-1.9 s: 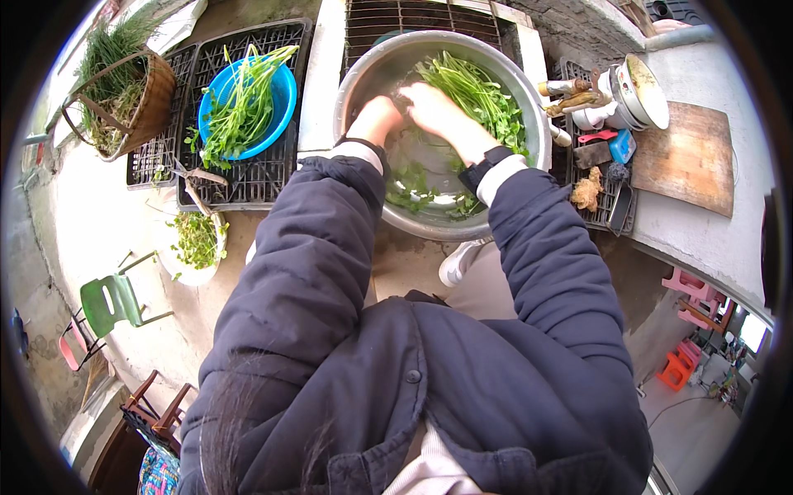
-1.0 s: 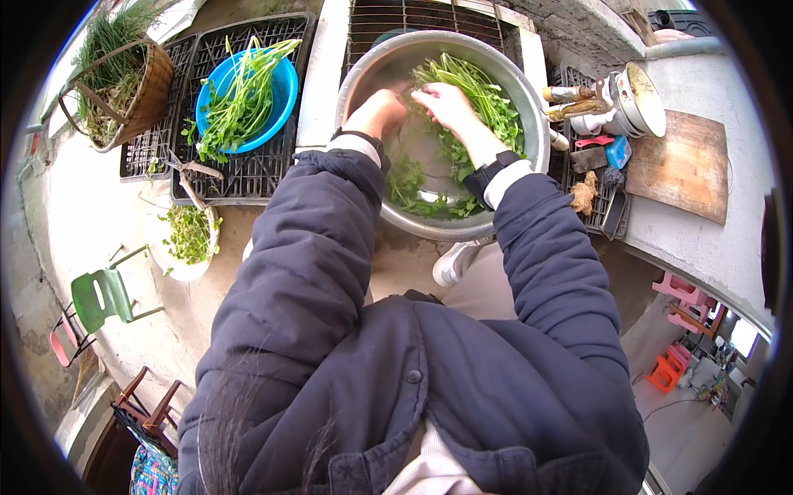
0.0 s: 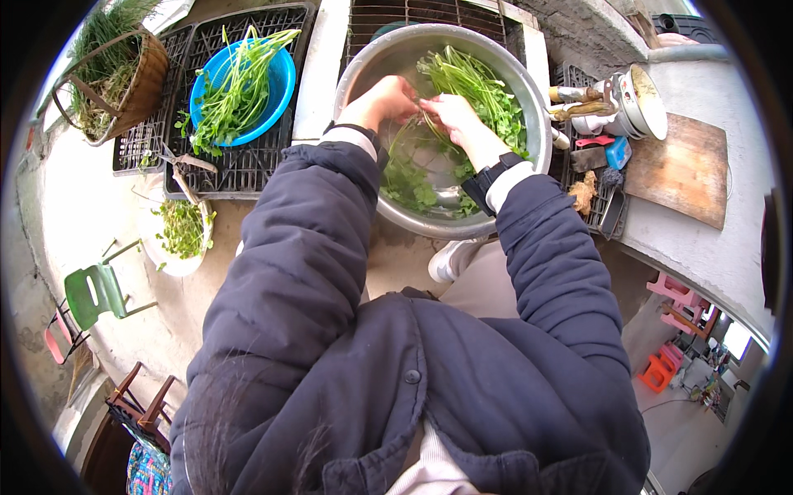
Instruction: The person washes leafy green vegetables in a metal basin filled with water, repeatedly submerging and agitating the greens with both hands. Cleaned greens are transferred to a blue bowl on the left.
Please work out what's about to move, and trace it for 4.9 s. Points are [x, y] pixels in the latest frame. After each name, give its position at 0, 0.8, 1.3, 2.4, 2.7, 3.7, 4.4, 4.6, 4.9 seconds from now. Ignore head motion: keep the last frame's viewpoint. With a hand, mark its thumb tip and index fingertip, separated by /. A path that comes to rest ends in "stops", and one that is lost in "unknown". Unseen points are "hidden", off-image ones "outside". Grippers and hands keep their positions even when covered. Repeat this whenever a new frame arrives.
small bunch of leafy greens: [415, 155] [440, 137] [452, 138] [442, 183] [462, 157] [443, 173] [444, 164] [426, 173] [428, 172]
left hand: [416, 111]/[413, 103] [434, 103]/[450, 96] [450, 107]/[458, 89] [423, 147]/[416, 151] [434, 119]/[442, 113] [446, 127]/[439, 125] [406, 78]/[405, 72] [401, 159]/[400, 154] [427, 122]/[421, 123]
right hand: [419, 102]/[420, 105] [470, 89]/[450, 86] [491, 90]/[469, 78] [426, 141]/[420, 133] [465, 114]/[461, 93] [438, 133]/[436, 103] [447, 123]/[438, 124] [430, 147]/[428, 155] [427, 138]/[426, 131]

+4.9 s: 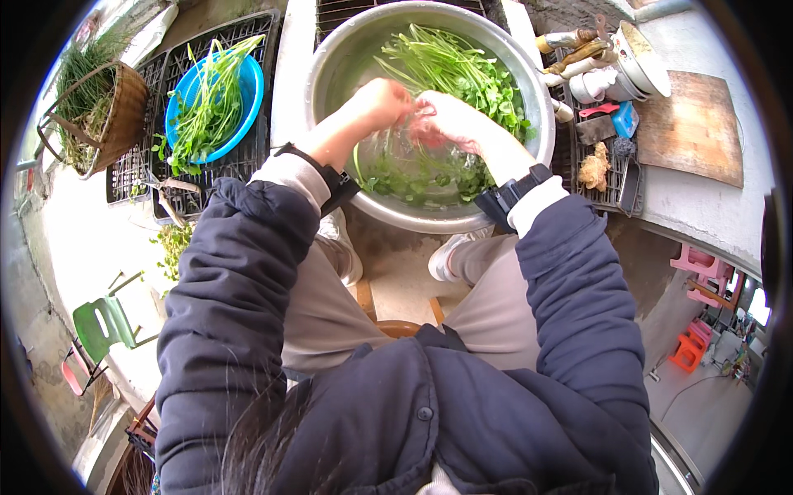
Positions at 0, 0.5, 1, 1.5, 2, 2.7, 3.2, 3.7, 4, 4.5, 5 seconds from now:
small bunch of leafy greens: [421, 163] [417, 165] [415, 140] [416, 148] [423, 100] [443, 99] [186, 107] [204, 109] hidden hidden hidden
left hand: [411, 108]/[405, 110] [398, 131]/[393, 124] [431, 95]/[414, 69] [397, 129]/[390, 129] [433, 106]/[426, 100] [464, 79]/[449, 26] [197, 13]/[192, 13] [393, 90]/[379, 86] [425, 106]/[401, 103] [394, 122]/[393, 103] [388, 119]/[382, 77]
right hand: [413, 124]/[411, 118] [441, 123]/[426, 111] [427, 75]/[422, 81] [411, 95]/[405, 94] [447, 22]/[444, 23] [442, 39]/[434, 34] [427, 60]/[428, 43] [434, 167]/[435, 166] [430, 147]/[431, 153] [444, 103]/[452, 96] [413, 92]/[413, 82]

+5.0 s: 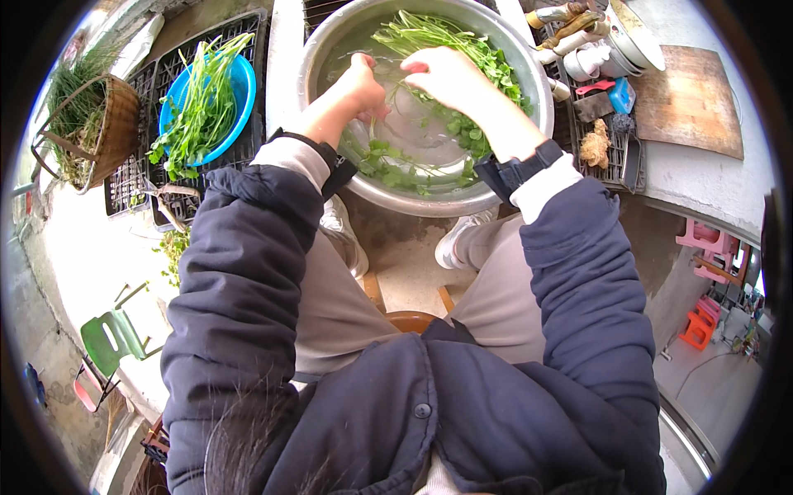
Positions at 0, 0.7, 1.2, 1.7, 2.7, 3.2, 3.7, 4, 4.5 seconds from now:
handful of leafy green stalks: [378, 142] [377, 157] [396, 154] [411, 96] [432, 61] [447, 69] [456, 116] [462, 115] [453, 77]
left hand: [384, 107]/[375, 66] [369, 124]/[369, 121] [383, 106]/[381, 105] [417, 56]/[411, 45] [370, 99]/[359, 83] [344, 104]/[348, 103] [354, 53]/[358, 53] [369, 76]/[369, 54] [442, 87]/[456, 39]
right hand: [407, 78]/[406, 68] [371, 76]/[369, 72] [416, 101]/[419, 92] [428, 45]/[421, 41] [454, 4]/[457, 18] [407, 126]/[410, 115] [426, 112]/[428, 104] [453, 106]/[439, 87] [428, 40]/[422, 32]

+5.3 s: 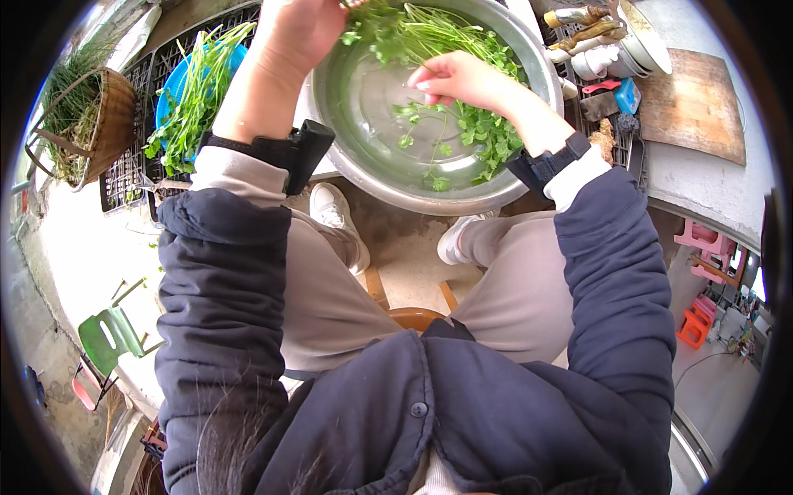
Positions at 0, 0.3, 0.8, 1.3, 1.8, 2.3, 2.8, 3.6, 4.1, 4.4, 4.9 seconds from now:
handful of leafy green stalks: [369, 27] [349, 51] [369, 48] [352, 40] [393, 41] [385, 64] [390, 66] [331, 60] [335, 55] [299, 49] [317, 51]
left hand: outside outside [414, 6]/[416, 12] outside [443, 37]/[442, 26] [424, 61]/[438, 57] [440, 58]/[440, 64] [385, 23]/[374, 37] [349, 16]/[372, 12] outside/[314, 5] [368, 6]/[382, 19]
right hand: [419, 87]/[417, 87] [435, 97]/[438, 104] [407, 34]/[405, 49] [447, 107]/[452, 109] [439, 3]/[436, 0] outside [448, 19]/[440, 13] [424, 64]/[423, 68] outside [389, 86]/[379, 76] [396, 9]/[381, 15]

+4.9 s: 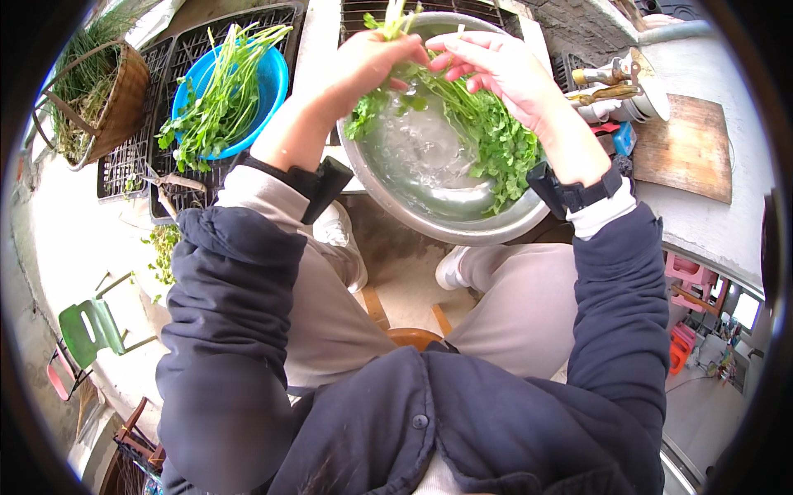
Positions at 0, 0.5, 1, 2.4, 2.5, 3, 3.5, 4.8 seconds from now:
handful of leafy green stalks: [375, 74] [367, 73] [357, 68] [210, 91] [220, 95] stops
left hand: [421, 37]/[428, 51] [407, 33]/[411, 38] [385, 22]/[385, 31] [270, 68]/[223, 49] [272, 38]/[234, 23] [426, 90]/[424, 92] [448, 91]/[444, 100] [414, 88]/[410, 90]
right hand: [449, 46]/[429, 47] [452, 44]/[441, 39] [423, 97]/[420, 107] [457, 112]/[454, 113] [466, 104]/[463, 104] [445, 137]/[440, 126] [484, 109]/[492, 93] [490, 158]/[472, 103]

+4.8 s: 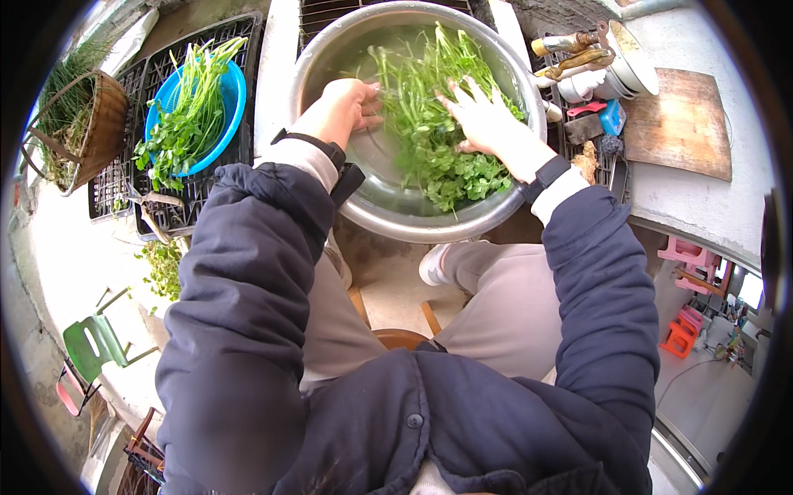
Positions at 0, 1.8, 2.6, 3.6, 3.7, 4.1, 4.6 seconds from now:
few thin leafy sprigs: hidden [396, 147] [367, 147] [384, 144] [383, 144] [419, 116] [412, 128]
left hand: [377, 83]/[373, 85] [400, 109]/[393, 106] [400, 105]/[394, 97] [407, 129]/[405, 139] [411, 135]/[405, 147] [372, 163]/[364, 171] [384, 106]/[384, 112]
right hand: [464, 147]/[438, 92] [393, 95]/[393, 95] [404, 104]/[399, 104] [393, 81]/[387, 91] [394, 84]/[389, 89] [447, 45]/[439, 48] [395, 93]/[401, 87]

